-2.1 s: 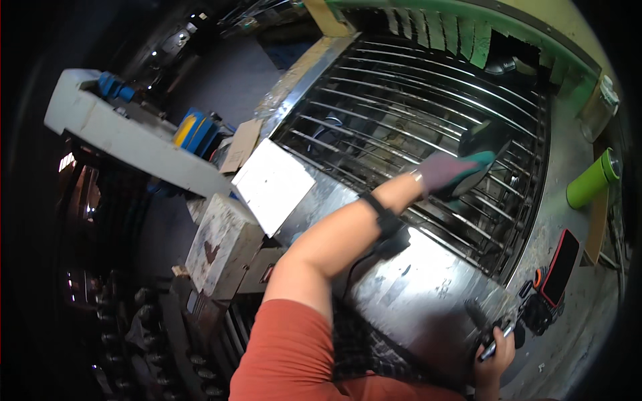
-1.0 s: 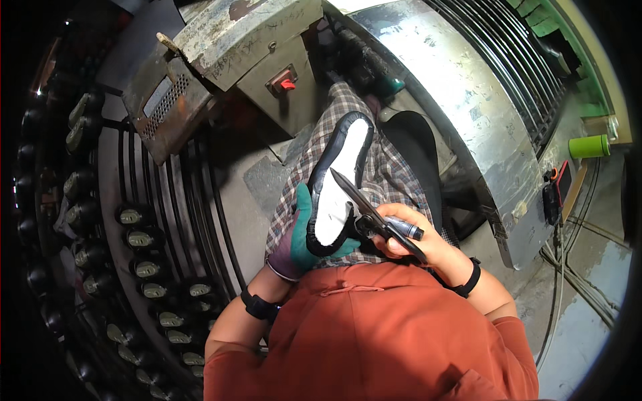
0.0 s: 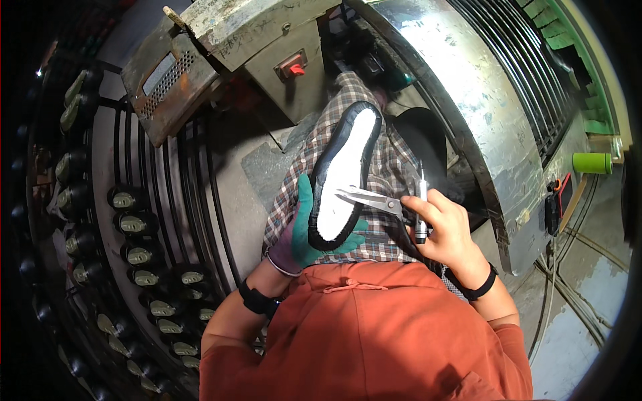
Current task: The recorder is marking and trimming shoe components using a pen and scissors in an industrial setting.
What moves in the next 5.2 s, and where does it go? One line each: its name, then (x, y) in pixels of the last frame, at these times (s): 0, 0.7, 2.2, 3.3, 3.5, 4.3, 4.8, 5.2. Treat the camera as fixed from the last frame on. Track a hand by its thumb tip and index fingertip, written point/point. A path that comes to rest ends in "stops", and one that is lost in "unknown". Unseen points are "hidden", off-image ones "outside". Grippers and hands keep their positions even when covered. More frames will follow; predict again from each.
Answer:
black shoe on green last: (344, 175) (339, 175) (369, 169) (201, 224) (198, 261) hidden hidden hidden
black-handled scissors: (391, 205) (384, 206) (454, 153) (426, 161) (421, 170) (505, 187) (506, 204) (503, 201)
silver marker pen: (421, 206) (408, 203) (466, 175) (445, 182) (438, 183) (517, 203) (513, 220) (511, 220)
left hand: (301, 177)/(354, 190) (296, 177)/(349, 187) (330, 222)/(342, 195) (188, 222)/(187, 225) (187, 255)/(183, 255) (322, 125)/(329, 106) (494, 326)/(496, 314) (494, 295)/(500, 287)
right hand: (413, 228)/(407, 201) (400, 222)/(391, 201) (454, 168)/(442, 151) (425, 184)/(427, 163) (422, 191)/(424, 170) (502, 208)/(518, 191) (499, 222)/(516, 210) (496, 222)/(514, 209)

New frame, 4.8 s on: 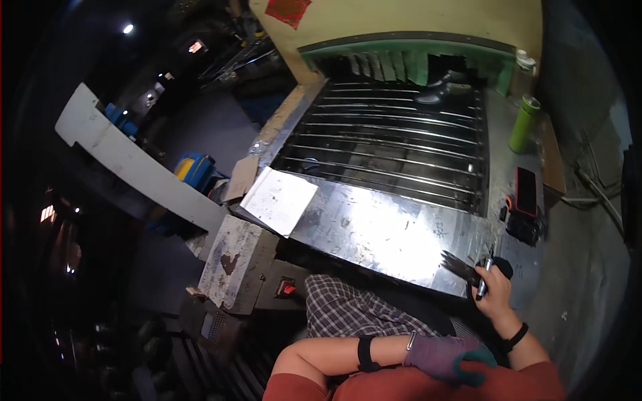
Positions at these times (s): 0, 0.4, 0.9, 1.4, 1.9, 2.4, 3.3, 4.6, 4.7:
black shoe on green last: (441, 95) (441, 95) (441, 95) (441, 95) (446, 93) (425, 141) (338, 354) stops
black-handled scissors: (469, 273) (467, 273) (473, 276) (480, 265) (494, 279) (484, 259) (362, 358) (375, 351) (373, 352)
silver marker pen: (485, 277) (484, 277) (482, 280) (495, 270) (500, 284) (498, 266) (383, 358) (390, 341) (388, 343)
left hand: (474, 382)/(489, 366) (487, 350)/(493, 339) (462, 281)/(464, 270) (428, 162)/(410, 137) (428, 116)/(425, 91) (414, 152)/(413, 162) (348, 375)/(348, 360) stops
right hand: (475, 288)/(479, 270) (474, 288)/(478, 270) (471, 291)/(476, 272) (484, 284)/(490, 262) (481, 303)/(488, 280) (491, 274)/(495, 255) (378, 371)/(366, 357) (400, 350)/(378, 347) (399, 351)/(377, 348)

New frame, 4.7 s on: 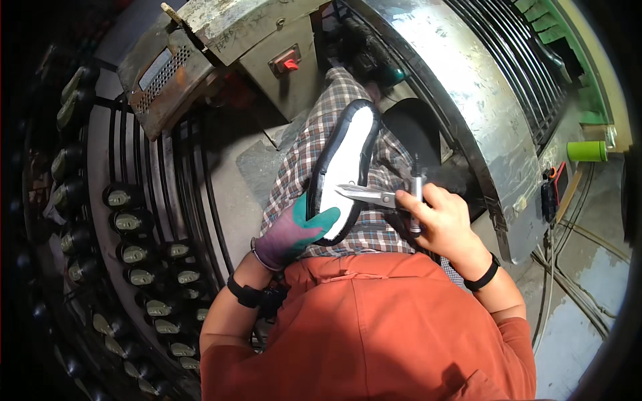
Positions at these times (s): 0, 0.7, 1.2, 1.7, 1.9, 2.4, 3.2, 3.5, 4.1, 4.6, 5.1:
black shoe on green last: (343, 170) (340, 170) (341, 168) (360, 179) (314, 183) (204, 191) (171, 207) stops
black shoe on green last: (553, 59) (553, 59) (553, 59) (553, 59) (553, 59) (553, 59) (553, 59) (553, 59) (553, 59) (548, 69) (506, 79)
black-handled scissors: (386, 198) (379, 195) (369, 193) (418, 143) (375, 165) (401, 127) (463, 153) (488, 148) (499, 195) (513, 222) (518, 188)
silver marker pen: (415, 198) (408, 195) (396, 197) (435, 178) (399, 183) (422, 149) (472, 154) (501, 164) (508, 209) (516, 205) (525, 201)
left hand: (339, 213)/(343, 189) (332, 216)/(337, 193) (338, 224)/(338, 191) (302, 181)/(285, 142) (336, 202)/(316, 164) (204, 188)/(204, 181) (245, 188)/(239, 180) (297, 73)/(297, 56) (524, 65)/(529, 39) (529, 60)/(532, 55) (482, 103)/(464, 103)
right hand: (414, 217)/(403, 196) (404, 220)/(394, 195) (394, 215)/(381, 192) (410, 183)/(410, 158) (375, 194)/(375, 158) (407, 159)/(405, 136) (465, 164)/(466, 138) (490, 173)/(503, 153) (492, 215)/(507, 203) (504, 221)/(510, 210) (511, 205)/(527, 190)

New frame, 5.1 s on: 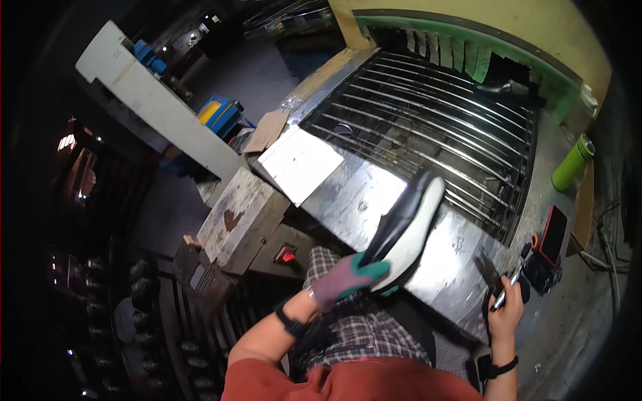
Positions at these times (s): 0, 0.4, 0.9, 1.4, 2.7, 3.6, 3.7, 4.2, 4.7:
black shoe on green last: (405, 231) (313, 327) (306, 333) (304, 330) (300, 330) (297, 331) (297, 331) (295, 328) (332, 332)
black-handled scissors: (495, 282) (373, 319) (337, 344) (335, 342) (342, 332) (346, 334) (343, 336) (338, 343) (384, 274)
silver marker pen: (507, 289) (390, 329) (354, 352) (352, 350) (358, 333) (362, 335) (360, 334) (355, 340) hidden
left hand: (390, 266)/(389, 262) (312, 352)/(326, 338) (302, 359)/(322, 342) (300, 361)/(321, 343) (297, 362)/(318, 343) (297, 363)/(318, 342) (298, 363)/(319, 342) (305, 361)/(322, 341) (314, 352)/(308, 325)
right hand: (493, 299)/(504, 279) (377, 339)/(376, 317) (343, 363)/(340, 345) (342, 362)/(338, 344) (362, 344)/(345, 330) (363, 345)/(347, 331) (364, 347)/(348, 334) (365, 352)/(339, 341) (384, 306)/(383, 291)

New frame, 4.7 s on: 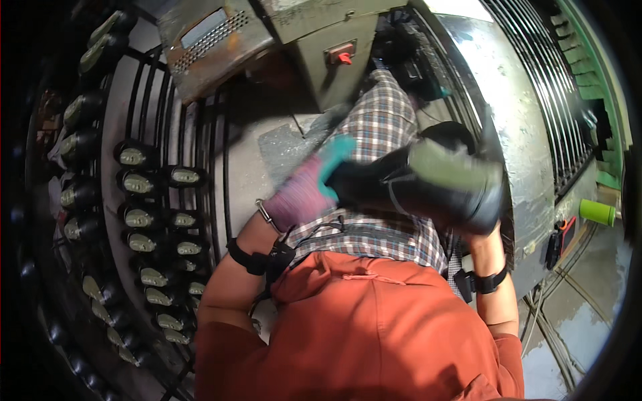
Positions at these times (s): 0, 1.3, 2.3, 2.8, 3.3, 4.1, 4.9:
black shoe on green last: (416, 185) (197, 199) (198, 189) (197, 207) (199, 192) (190, 197) hidden
black-handled scissors: (488, 150) (458, 180) (447, 200) (462, 183) (474, 190) (474, 175) (527, 223)
silver marker pen: hidden (469, 195) (456, 209) (474, 191) (486, 204) (487, 189) (533, 236)
left hand: (349, 205)/(354, 160) (175, 202)/(178, 198) (200, 168)/(192, 172) (213, 200)/(197, 188) (218, 187)/(201, 174) (202, 194)/(193, 183) (480, 78)/(483, 58)
right hand: (472, 184)/(467, 166) (451, 195)/(456, 177) (441, 215)/(448, 193) (462, 207)/(467, 180) (469, 214)/(479, 191) (472, 201)/(482, 178) (518, 239)/(535, 228)

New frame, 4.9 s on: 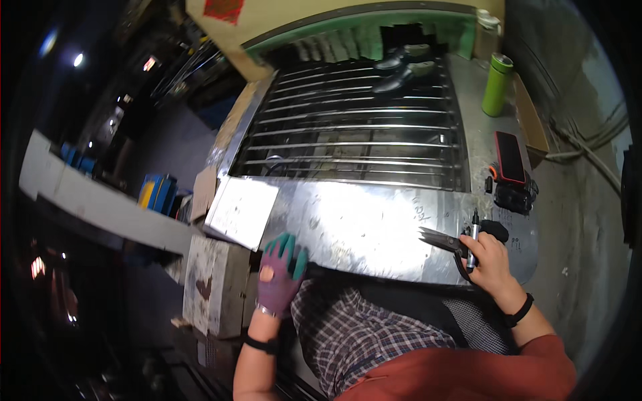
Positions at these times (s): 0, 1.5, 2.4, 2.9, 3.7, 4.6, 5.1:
black shoe on green last: (403, 78) (341, 278) (322, 353) (321, 354) stops
black-handled scissors: (456, 246) (452, 250) (359, 354) (357, 352) (366, 346) (366, 351) (360, 353)
silver marker pen: (472, 242) (473, 250) (377, 354) (375, 353) (382, 338) (380, 341) (374, 344)
left hand: (305, 257)/(293, 241) (342, 317)/(327, 300) (318, 354)/(343, 340) (315, 354)/(334, 341) stops
right hand: (465, 261)/(465, 238) (461, 267)/(461, 246) (373, 369)/(361, 353) (372, 367)/(362, 352) (395, 345)/(369, 343) (398, 348)/(366, 349) (386, 349)/(363, 350)

